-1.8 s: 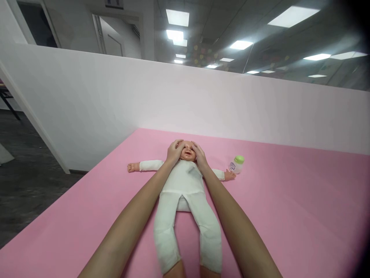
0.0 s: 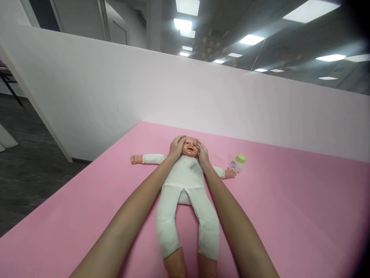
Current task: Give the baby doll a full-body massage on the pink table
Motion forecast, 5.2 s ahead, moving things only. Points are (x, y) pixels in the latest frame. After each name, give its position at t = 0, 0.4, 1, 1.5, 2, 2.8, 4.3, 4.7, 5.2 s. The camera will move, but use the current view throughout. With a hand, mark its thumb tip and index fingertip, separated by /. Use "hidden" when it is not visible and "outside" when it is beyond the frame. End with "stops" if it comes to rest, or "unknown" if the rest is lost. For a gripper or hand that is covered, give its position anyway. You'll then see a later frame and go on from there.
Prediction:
left hand: (184, 139)/(187, 137) (188, 142)/(187, 137) (187, 151)/(184, 139) (186, 149)/(185, 139) (186, 150)/(184, 139) (186, 150)/(184, 139) (185, 149)/(184, 140) (187, 151)/(184, 140) (187, 151)/(184, 139)
right hand: (197, 144)/(195, 139) (195, 147)/(196, 140) (191, 152)/(195, 142) stops

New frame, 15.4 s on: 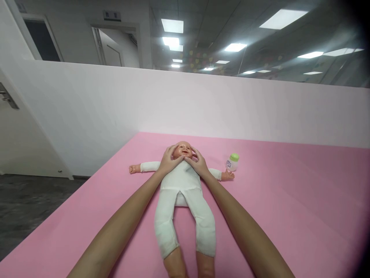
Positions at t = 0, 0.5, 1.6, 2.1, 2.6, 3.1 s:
left hand: (183, 156)/(179, 145) (180, 152)/(179, 144) (181, 155)/(179, 144) (182, 153)/(179, 142) (182, 152)/(178, 143) (187, 144)/(187, 142)
right hand: (186, 157)/(189, 146) (189, 154)/(190, 146) (192, 153)/(191, 149) (222, 142)/(219, 141) (229, 152)/(227, 151) (230, 154)/(225, 152)

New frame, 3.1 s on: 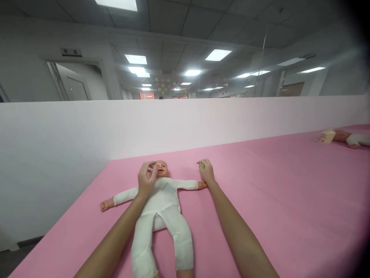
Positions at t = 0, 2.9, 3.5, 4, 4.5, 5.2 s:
right hand: (201, 164)/(197, 164) (150, 209)/(148, 190) (167, 194)/(161, 193) (153, 202)/(156, 185) (158, 201)/(155, 190) (161, 197)/(159, 192)

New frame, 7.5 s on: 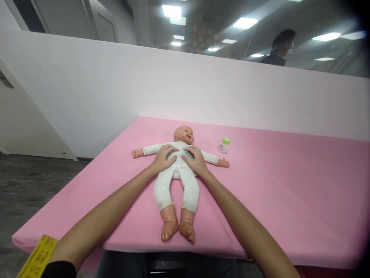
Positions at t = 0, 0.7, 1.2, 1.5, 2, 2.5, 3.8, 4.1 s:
left hand: (177, 156)/(179, 151) (177, 157)/(180, 152) (178, 159)/(180, 148) (180, 161)/(180, 148) (180, 162)/(179, 149) (175, 157)/(179, 151) (181, 163)/(180, 150) (177, 159)/(179, 151)

